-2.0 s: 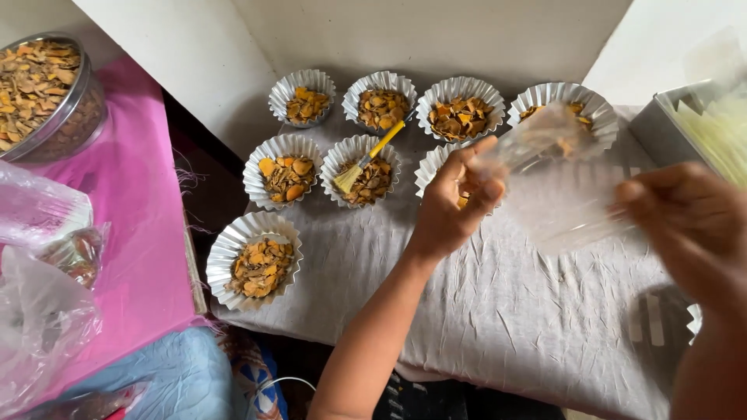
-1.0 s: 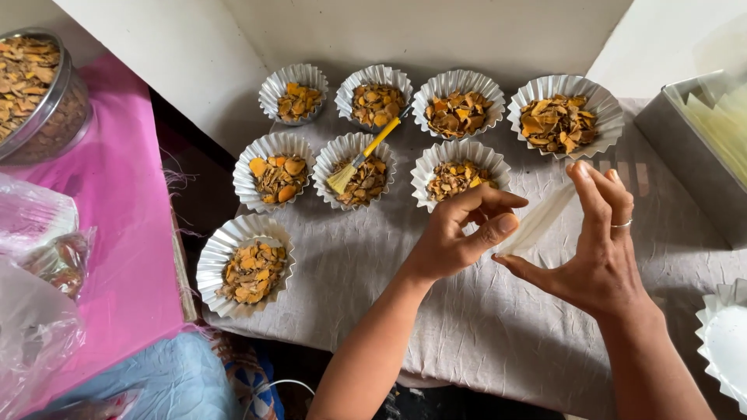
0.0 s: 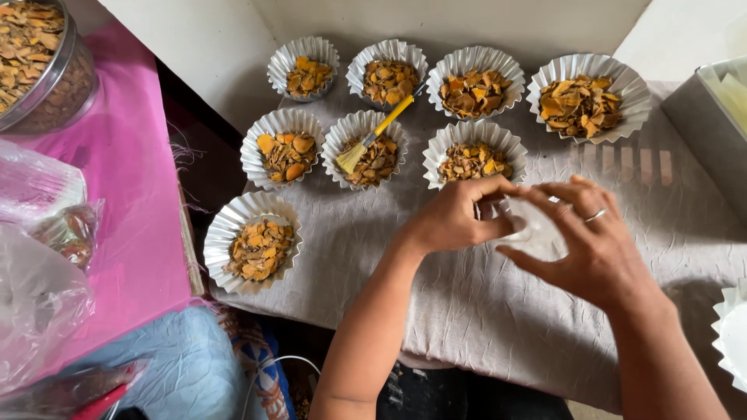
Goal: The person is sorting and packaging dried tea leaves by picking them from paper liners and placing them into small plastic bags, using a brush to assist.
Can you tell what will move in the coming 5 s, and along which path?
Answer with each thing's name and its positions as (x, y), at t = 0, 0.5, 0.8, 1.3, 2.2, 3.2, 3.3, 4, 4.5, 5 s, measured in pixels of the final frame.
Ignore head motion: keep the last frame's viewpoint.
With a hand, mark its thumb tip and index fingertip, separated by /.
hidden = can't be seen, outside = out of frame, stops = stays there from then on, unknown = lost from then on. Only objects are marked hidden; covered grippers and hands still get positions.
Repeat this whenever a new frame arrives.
small clear plastic zip bag: (532, 229) (572, 186) (568, 191) (560, 193) (532, 195) (583, 122) (584, 120) (589, 179) (568, 185) (567, 196)
fluted metal tin: (473, 157) (481, 162) (487, 184) (489, 184) (477, 187) stops
fluted metal tin with dried slices: (734, 335) (734, 335) (734, 335) (734, 335) hidden hidden hidden (608, 337) (354, 251) (351, 253)
bunch of dried orange slices: (473, 165) (473, 165) (519, 191) (503, 191) (495, 186) (480, 192) stops
left hand: (517, 223)/(522, 203) (466, 191)/(486, 147) (464, 206)/(494, 178) (479, 192)/(487, 172) (510, 181)/(512, 158) (655, 335)/(669, 342) (693, 333)/(694, 353) (587, 402)/(569, 388) (364, 318)/(371, 294) (476, 235)/(485, 222)
right hand: (509, 253)/(530, 190) (545, 211)/(584, 144) (539, 219)/(569, 151) (536, 220)/(561, 154) (509, 222)/(536, 152) (546, 165)/(602, 83) (547, 167)/(598, 82) (563, 226)/(590, 128) (540, 227)/(572, 136) (548, 236)/(578, 156)

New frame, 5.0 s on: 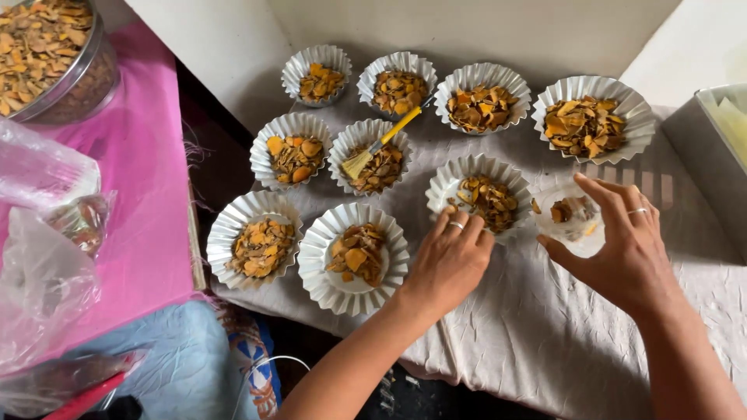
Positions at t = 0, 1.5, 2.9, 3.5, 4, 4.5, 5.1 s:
small clear plastic zip bag: (570, 216) (581, 228) (564, 231) (587, 222) (569, 233) (570, 230) (559, 234)
bunch of dried orange slices: (488, 203) (513, 235) (554, 228) (586, 217) (568, 229) (569, 227) (547, 225)
left hand: (477, 249)/(487, 236) (494, 230)/(506, 208) (564, 263)/(549, 216) (519, 254)/(522, 231) (475, 258)/(499, 234) (498, 228)/(508, 216) (532, 230)/(536, 203)
right hand: (548, 253)/(582, 177) (558, 256)/(587, 180) (543, 261)/(574, 187) (556, 253)/(596, 176) (549, 259)/(566, 189) (545, 256)/(568, 183) (532, 260)/(559, 182)

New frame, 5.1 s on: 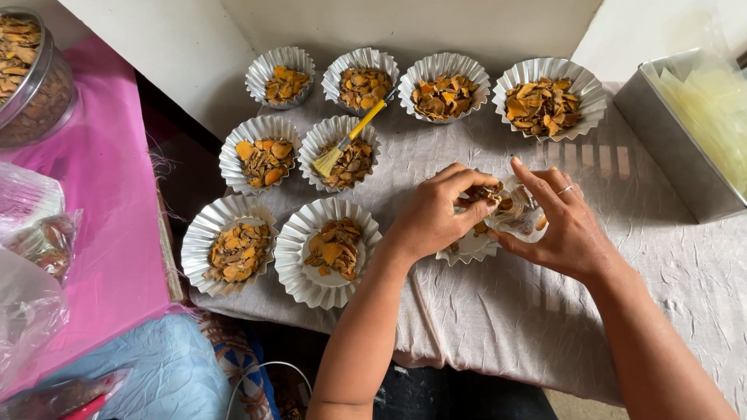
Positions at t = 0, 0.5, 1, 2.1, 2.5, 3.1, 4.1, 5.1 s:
small clear plastic zip bag: (519, 211) (514, 212) (512, 209) (516, 205) (506, 218) (508, 217) (528, 203) (531, 199)
bunch of dried orange slices: (502, 202) (495, 207) (497, 208) (511, 205) (515, 216) (518, 215) (541, 200) (547, 200)
left hand: (491, 209)/(494, 183) (477, 202)/(495, 187) (485, 208)/(485, 202) (490, 194)/(486, 191) (501, 210)/(492, 202) (499, 224)/(509, 202) (446, 238)/(453, 226) (457, 237)/(472, 217)
right hand: (497, 239)/(514, 161) (494, 239)/(512, 162) (494, 239)/(508, 167) (502, 242)/(529, 157) (490, 250)/(507, 180) (481, 252)/(508, 179) (507, 234)/(534, 160) (512, 229)/(534, 159)

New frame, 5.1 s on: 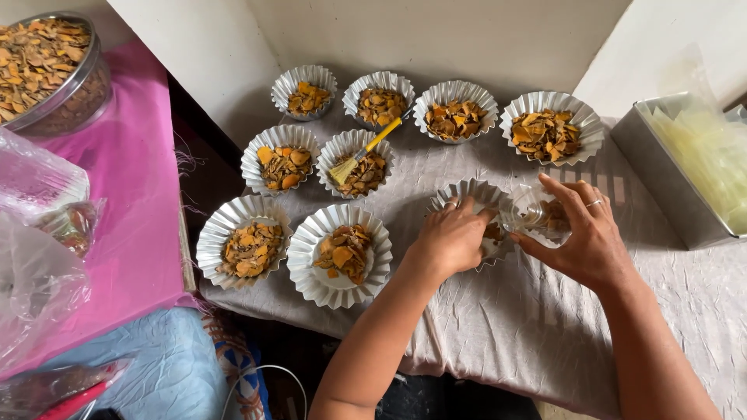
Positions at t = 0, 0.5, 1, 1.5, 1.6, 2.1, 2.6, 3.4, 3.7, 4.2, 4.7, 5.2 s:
small clear plastic zip bag: (538, 215) (538, 215) (532, 219) (528, 214) (528, 214) (629, 173) (664, 170) (638, 170) (626, 178) (585, 184) (576, 187) (574, 188)
bunch of dried orange slices: (553, 216) (552, 215) (534, 215) (528, 211) (528, 212) (631, 175) (662, 169) (637, 169) (624, 176) (582, 183) (572, 184) (569, 187)
left hand: (465, 249)/(479, 231) (474, 238)/(483, 237) (514, 205)/(514, 192) (498, 200)/(510, 188) (504, 203)/(514, 189) (524, 218)/(524, 204) (595, 207)/(582, 214) (575, 226)/(578, 229) (543, 186)/(550, 193) (467, 212)/(477, 211) (483, 234)/(506, 220) (495, 246)/(494, 237)
right hand: (519, 242)/(542, 178) (519, 241)/(540, 178) (509, 243)/(534, 177) (506, 241)/(533, 176) (508, 242)/(531, 178) (597, 193)/(634, 151) (622, 179)/(702, 144) (603, 183)/(675, 142) (588, 194)/(657, 142) (553, 208)/(604, 155) (545, 211)/(598, 154) (544, 215)/(594, 154)

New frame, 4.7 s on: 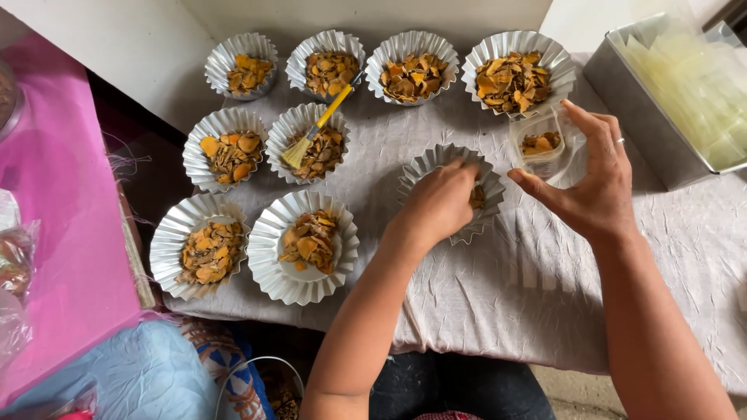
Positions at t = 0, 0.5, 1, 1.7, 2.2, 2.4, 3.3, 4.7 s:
small clear plastic zip bag: (545, 146) (544, 147) (536, 155) (519, 162) (524, 160) stops
bunch of dried orange slices: (540, 144) (538, 146) (526, 153) (511, 162) (513, 158) stops
left hand: (454, 206)/(477, 187) (468, 217)/(468, 206) (459, 199)/(465, 207) (470, 155)/(480, 142) (454, 204)/(463, 204) (468, 213)/(471, 208) (464, 196)/(472, 196) (459, 212)/(470, 214)
right hand: (514, 176)/(566, 105) (514, 180)/(563, 106) (508, 190)/(546, 113) (500, 202)/(530, 121) (503, 194)/(532, 119) stops

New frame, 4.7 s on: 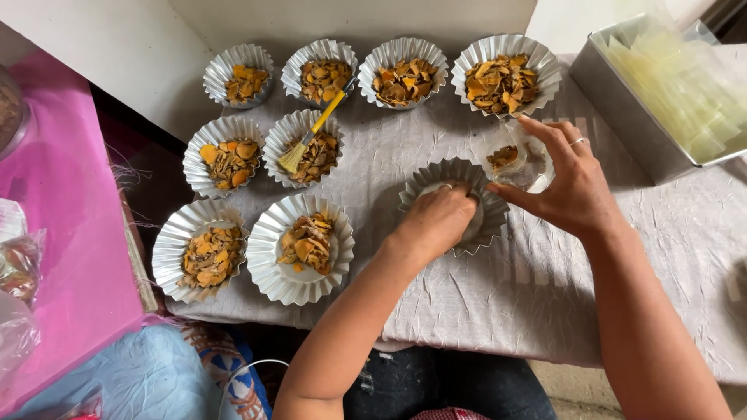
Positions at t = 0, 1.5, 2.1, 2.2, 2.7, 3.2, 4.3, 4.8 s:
small clear plastic zip bag: (515, 159) (512, 125) (530, 177) (529, 202) (516, 185) (510, 202) hidden hidden
fluted metal tin: (453, 207) (453, 207) (453, 207) (453, 207) (453, 207) (453, 207) (457, 204) (520, 176)
bunch of dried orange slices: (504, 157) (513, 131) (532, 194) (532, 218) (518, 199) (510, 214) hidden hidden
left hand: (453, 212)/(464, 215) (478, 161)/(470, 135) (491, 195)/(499, 189) (496, 202)/(510, 194) (489, 181)/(476, 160) (501, 179)/(505, 173) (496, 217)/(485, 204) (520, 223)/(523, 222)
right hand: (497, 194)/(520, 118) (567, 127)/(570, 139) (566, 147)/(563, 116) (535, 180)/(516, 191) (549, 161)/(513, 148) (517, 174)/(514, 172) unknown

